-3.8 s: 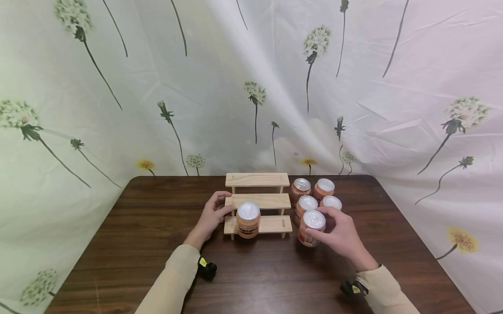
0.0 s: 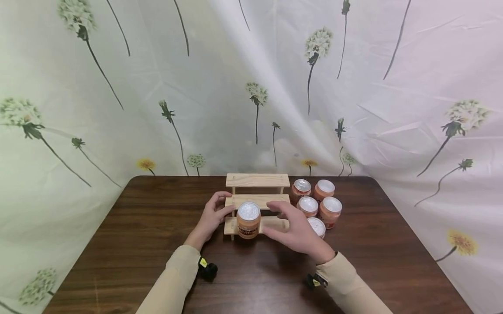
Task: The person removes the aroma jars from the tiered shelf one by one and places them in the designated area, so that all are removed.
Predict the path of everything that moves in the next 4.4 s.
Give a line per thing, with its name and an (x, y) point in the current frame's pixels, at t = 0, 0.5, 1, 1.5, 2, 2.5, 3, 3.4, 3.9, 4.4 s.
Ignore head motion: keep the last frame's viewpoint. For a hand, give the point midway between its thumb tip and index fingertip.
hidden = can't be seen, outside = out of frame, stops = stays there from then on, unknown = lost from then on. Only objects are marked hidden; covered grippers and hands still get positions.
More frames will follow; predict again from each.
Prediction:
orange can with silver top: (248, 221) (249, 220) (248, 220) (250, 221) (258, 219) (280, 212) (320, 205) (340, 208) (347, 214) (340, 228)
right hand: (256, 216) (239, 213) (235, 213) (236, 214) (245, 213) (268, 206) (309, 198) (330, 200) (337, 206) (330, 220)

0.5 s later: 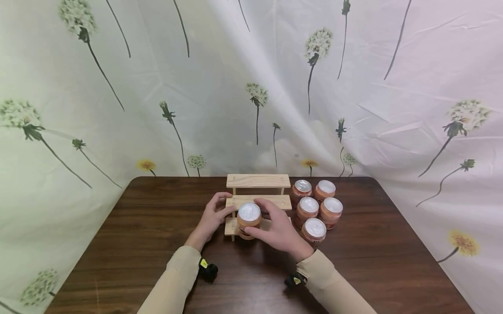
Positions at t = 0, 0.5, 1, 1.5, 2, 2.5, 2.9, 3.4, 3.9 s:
orange can with silver top: (249, 221) (249, 221) (250, 221) (259, 220) (280, 213) (320, 206) (341, 208) (348, 215) (341, 228)
right hand: (240, 213) (235, 214) (237, 215) (245, 213) (268, 207) (310, 199) (331, 201) (338, 207) (331, 220)

